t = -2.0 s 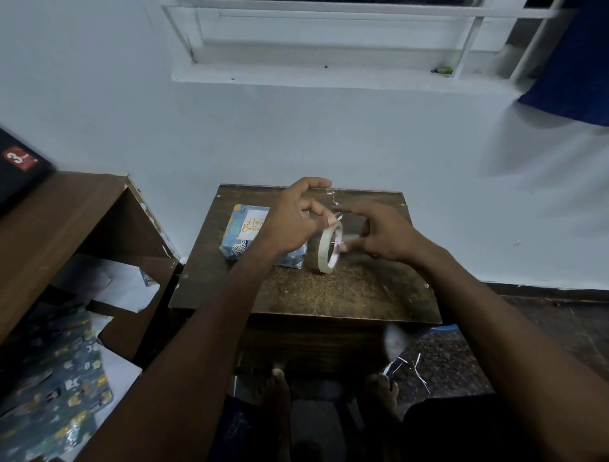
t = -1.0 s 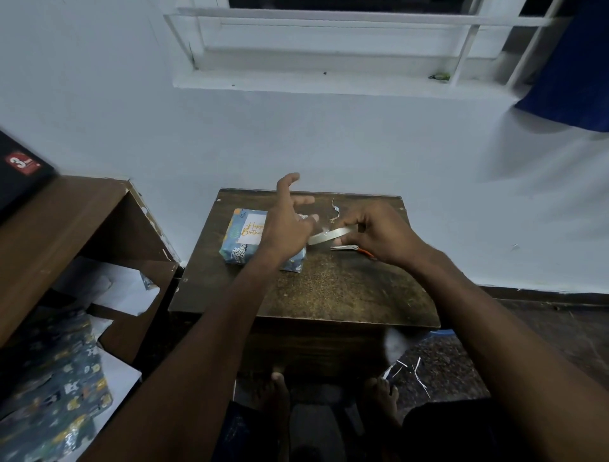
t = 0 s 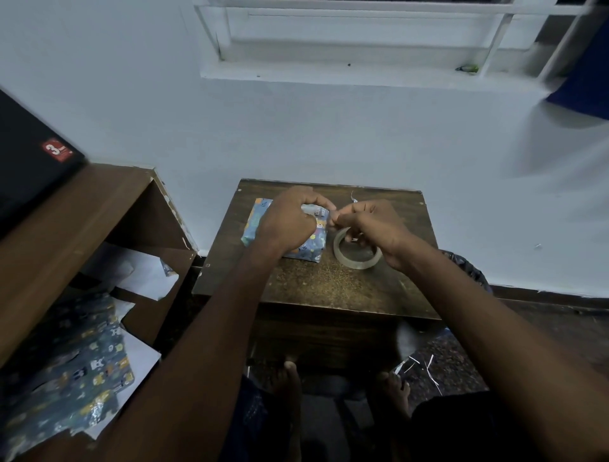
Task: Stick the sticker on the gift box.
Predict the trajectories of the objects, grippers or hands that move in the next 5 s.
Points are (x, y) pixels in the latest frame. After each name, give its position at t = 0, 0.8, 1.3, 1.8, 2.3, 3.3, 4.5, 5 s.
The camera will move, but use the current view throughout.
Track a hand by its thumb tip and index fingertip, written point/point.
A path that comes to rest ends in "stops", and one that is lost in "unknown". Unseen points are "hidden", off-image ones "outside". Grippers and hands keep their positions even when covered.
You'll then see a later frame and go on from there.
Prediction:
clear tape roll: (357, 249) (357, 249) (357, 249) (357, 249) (357, 249) (357, 249) (360, 230) (355, 238)
left hand: (306, 221)/(333, 208) (335, 214)/(325, 216) (315, 222)/(307, 227) (305, 227)/(300, 232) (304, 236)/(289, 235) (297, 240)/(294, 240) (360, 213)/(360, 220) (353, 198)/(356, 200)
right hand: (338, 221)/(336, 228) (334, 229)/(337, 240) (331, 237)/(329, 228) (321, 225)/(325, 233) (320, 232)/(323, 239) (314, 236)/(324, 235) (370, 235)/(365, 231) (358, 221)/(353, 219)

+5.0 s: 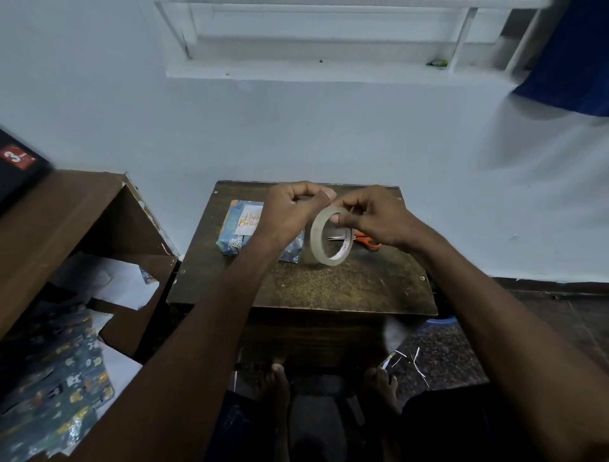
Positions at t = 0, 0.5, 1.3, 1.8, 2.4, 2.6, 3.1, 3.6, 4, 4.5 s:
clear tape roll: (331, 236) (327, 237) (321, 229) (322, 233) (322, 230) (323, 231) (325, 232) (322, 232) (318, 234) (320, 237)
orange-handled scissors: (360, 239) (359, 239) (358, 239) (359, 236) (362, 217) (360, 220) (353, 212) (354, 212) (360, 236) (347, 243)
left hand: (327, 196)/(330, 198) (325, 186)/(329, 190) (316, 197)/(329, 194) (305, 201)/(327, 196) (302, 208)/(326, 195) (304, 206)/(326, 194) (307, 207)/(331, 196) (307, 203)/(330, 190) (328, 209)/(321, 179) (331, 210)/(324, 179)
right hand: (334, 219)/(328, 218) (326, 220)/(336, 232) (373, 236)/(364, 234) (369, 238)/(364, 226) (376, 233)/(363, 218) (369, 240)/(361, 221) (360, 230)/(352, 212) (361, 228)/(351, 211) (367, 237)/(361, 230) (328, 227)/(322, 218)

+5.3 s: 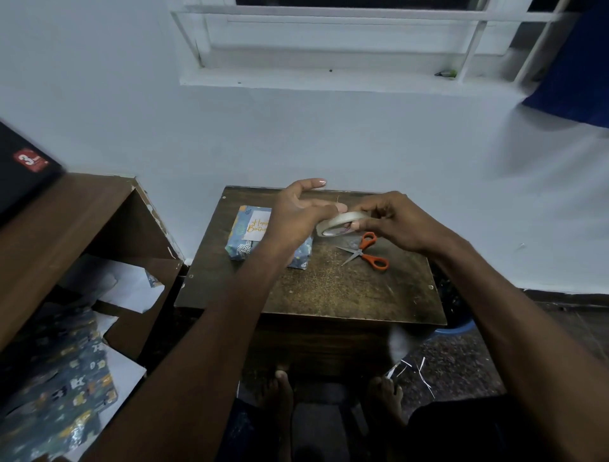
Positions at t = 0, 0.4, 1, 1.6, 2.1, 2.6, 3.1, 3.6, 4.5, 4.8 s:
clear tape roll: (342, 225) (335, 242) (299, 258) stops
left hand: (343, 210)/(325, 185) (308, 209)/(309, 189) (272, 220)/(294, 213) (246, 219)/(269, 213) (262, 204)/(261, 212) (250, 215)/(252, 214) (239, 232)/(229, 236) (241, 235)/(230, 239) (229, 233)/(230, 236) (249, 219)/(242, 230)
right hand: (351, 225)/(343, 221) (358, 255)/(350, 247) (306, 224)/(302, 215) (275, 225)/(274, 228) (273, 226)/(270, 230) (266, 231)/(264, 223) (272, 241)/(258, 233) (264, 246)/(248, 238) (295, 224)/(291, 217) (296, 225)/(312, 211)

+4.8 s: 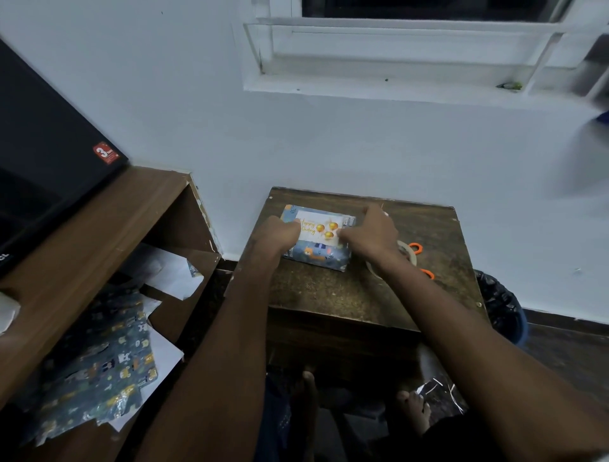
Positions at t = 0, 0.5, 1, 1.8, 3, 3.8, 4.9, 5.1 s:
clear tape roll: (400, 255) (400, 255) (400, 255) (400, 255) (460, 240) (457, 244) (463, 244) (464, 239)
blue wrapped gift box with birthday label: (317, 236) (320, 205) (319, 231) (316, 239) (305, 238) stops
left hand: (298, 220)/(288, 230) (295, 226)/(279, 193) (300, 220)/(290, 212) (300, 223)/(289, 220) (368, 227)/(384, 222) (389, 230)/(380, 233) (394, 209)/(364, 236) (388, 203)/(362, 236)
right hand: (343, 230)/(359, 217) (342, 239)/(358, 203) (346, 218)/(345, 234) (343, 229)/(344, 240) (409, 242)/(403, 240) (388, 246)/(383, 242) (382, 237)/(383, 235) (386, 239)/(388, 240)

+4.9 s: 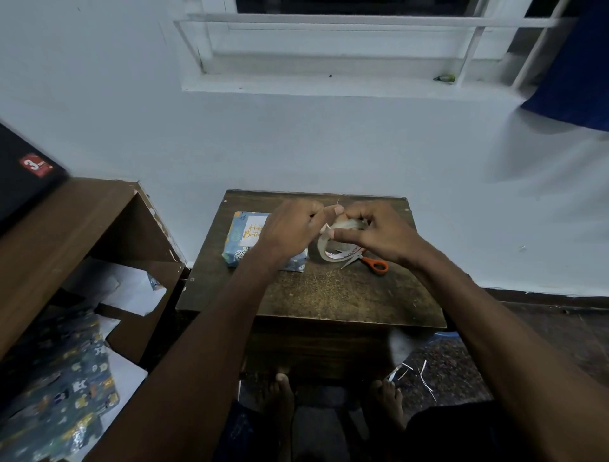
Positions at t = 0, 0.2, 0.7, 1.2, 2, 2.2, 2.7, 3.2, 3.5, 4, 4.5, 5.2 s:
clear tape roll: (341, 241) (343, 235) (341, 232) (353, 221) (345, 217) (346, 214) (356, 228) (364, 229) (357, 223) (364, 231) (428, 331) (433, 366)
orange-handled scissors: (365, 259) (365, 259) (365, 259) (365, 259) (375, 250) (390, 230) (393, 215) (381, 225) (375, 220) (378, 228) (446, 329) (445, 360)
left hand: (340, 204)/(314, 234) (335, 199)/(311, 234) (327, 223)/(327, 229) (345, 221)/(343, 230) (335, 211)/(333, 219) (337, 219)/(338, 218) (344, 246)/(345, 231) (352, 247)/(358, 234) (348, 243)/(353, 231) (351, 252)/(359, 237) (369, 333)/(379, 333) (360, 355)/(374, 363)
right hand: (331, 233)/(332, 231) (335, 235)/(337, 236) (335, 231)/(336, 229) (368, 220)/(363, 204) (373, 257)/(377, 253) (386, 236)/(387, 234) (391, 220)/(387, 215) (383, 225)/(378, 218) (378, 219)/(372, 219) (380, 228)/(371, 227) (439, 311)/(427, 313) (443, 341)/(435, 334)

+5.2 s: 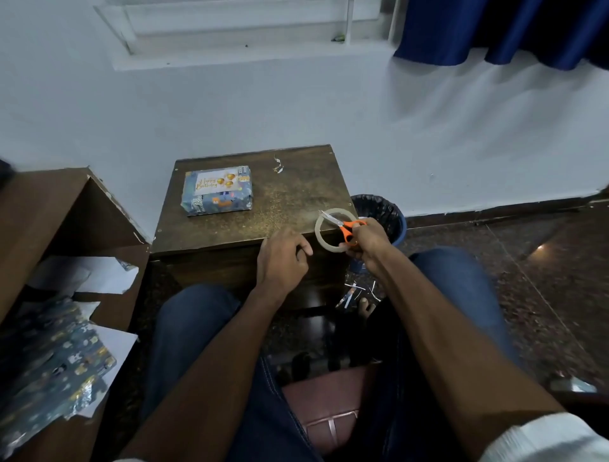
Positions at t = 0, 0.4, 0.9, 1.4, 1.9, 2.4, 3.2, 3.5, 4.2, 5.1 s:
clear tape roll: (336, 231) (343, 252) (328, 263) (320, 257) (320, 255) hidden hidden hidden hidden hidden
orange-handled scissors: (344, 227) (349, 245) (336, 258) (327, 259) (324, 256) (324, 256) (324, 256) hidden hidden hidden
wooden cabinet door: (247, 275) (254, 273) (260, 298) (258, 292) (258, 292) (258, 292) (254, 287) (251, 284) (273, 258) hidden
small white paper scrap: (278, 166) (278, 166) (278, 166) (278, 166) (278, 166) (278, 166) (278, 166) (278, 166) (278, 166) (301, 159)
left hand: (300, 253)/(309, 253) (312, 257)/(312, 239) (302, 261)/(288, 272) (315, 278)/(304, 225) (315, 264)/(303, 223) (318, 257)/(302, 223) (301, 247)/(296, 217) (296, 239)/(297, 217) (278, 180)/(280, 180) (266, 168)/(265, 162)
right hand: (356, 231)/(350, 226) (363, 247)/(354, 245) (348, 261)/(341, 263) (330, 268)/(325, 265) (342, 267)/(330, 265) (347, 258)/(324, 267) (351, 250)/(326, 270) (345, 241)/(318, 252) (299, 185)/(292, 178) (307, 161)/(303, 159)

